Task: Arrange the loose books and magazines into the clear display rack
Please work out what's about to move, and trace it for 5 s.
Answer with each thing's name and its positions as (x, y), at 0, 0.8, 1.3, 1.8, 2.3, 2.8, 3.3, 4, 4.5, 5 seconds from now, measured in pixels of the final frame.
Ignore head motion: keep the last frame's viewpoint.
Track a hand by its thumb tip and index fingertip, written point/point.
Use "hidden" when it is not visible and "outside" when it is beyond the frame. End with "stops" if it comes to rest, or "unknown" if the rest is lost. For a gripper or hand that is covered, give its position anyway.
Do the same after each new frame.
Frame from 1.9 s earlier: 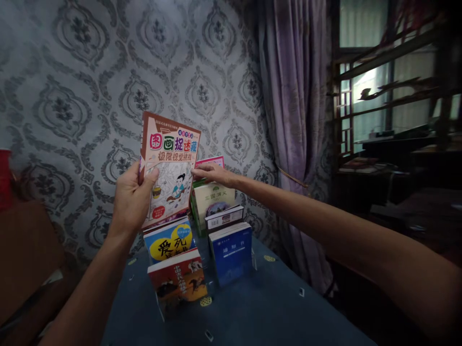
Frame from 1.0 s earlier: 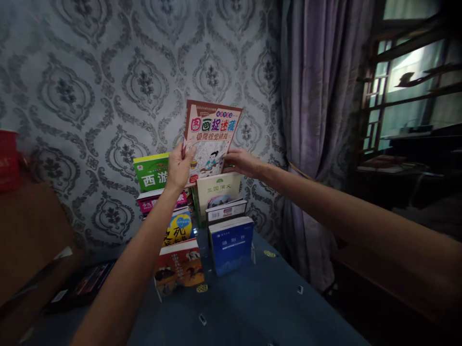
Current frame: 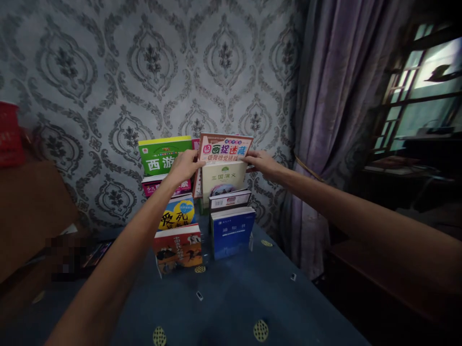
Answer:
left hand: (203, 162)/(203, 162) (202, 156)/(206, 156) (200, 162)/(204, 165) (200, 161)/(204, 160) (198, 164)/(199, 157) (198, 165)/(200, 162) (193, 168)/(198, 159) (199, 166)/(200, 162) (197, 168)/(201, 161) (197, 171)/(200, 162)
right hand: (238, 161)/(237, 159) (240, 158)/(244, 157) (239, 160)/(240, 162) (238, 158)/(239, 165) (239, 158)/(238, 166) (234, 152)/(236, 156) (246, 161)/(241, 163) (239, 182)/(237, 191) (238, 182)/(236, 191) (240, 173)/(238, 171)

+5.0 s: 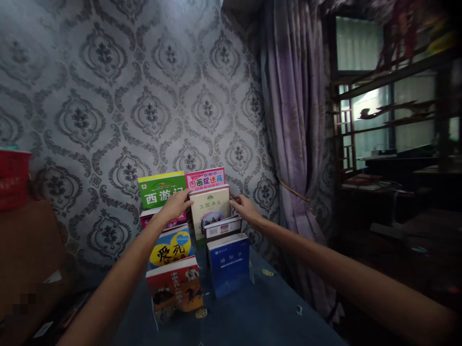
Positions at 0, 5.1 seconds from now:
left hand: (191, 202)/(194, 193) (137, 207)/(150, 206)

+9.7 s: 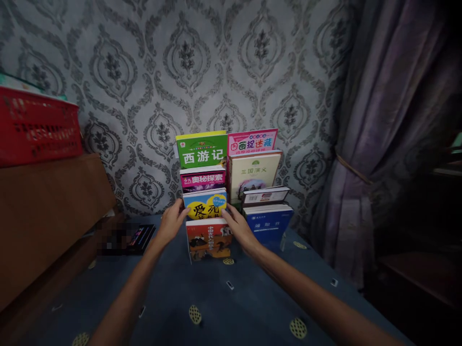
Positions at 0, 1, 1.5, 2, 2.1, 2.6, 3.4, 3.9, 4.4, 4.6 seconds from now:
left hand: (189, 207)/(188, 207) (187, 217)/(186, 207) unknown
right hand: (222, 209)/(220, 202) (270, 226)/(258, 220) (275, 203)/(266, 200) (289, 194)/(291, 184) (288, 193)/(289, 183) (294, 214)/(283, 208) (267, 241)/(264, 227) (224, 231)/(221, 229) (222, 237)/(227, 222) (220, 241)/(227, 224)

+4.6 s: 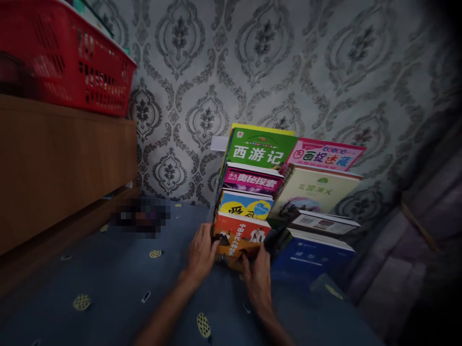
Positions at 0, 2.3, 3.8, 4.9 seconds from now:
left hand: (214, 240)/(216, 227) (228, 204)/(223, 188) (215, 205)/(214, 194) (219, 211)/(221, 203)

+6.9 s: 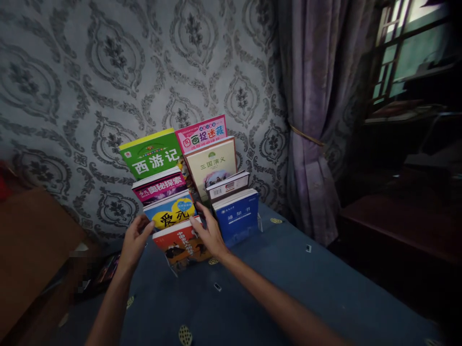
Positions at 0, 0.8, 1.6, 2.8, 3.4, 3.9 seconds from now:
black book with colorful pictures: (100, 276) (100, 276) (99, 279) (102, 286) (102, 292) (124, 345)
left hand: (157, 220)/(153, 220) (154, 224)/(159, 220) (119, 280)/(112, 275) (121, 291)/(121, 282) (128, 299)/(121, 287) outside/(163, 338)
right hand: (190, 217)/(193, 201) (187, 220)/(190, 206) (187, 230)/(194, 211) (222, 202)/(216, 187) (161, 331)/(148, 328) (161, 337)/(150, 327)

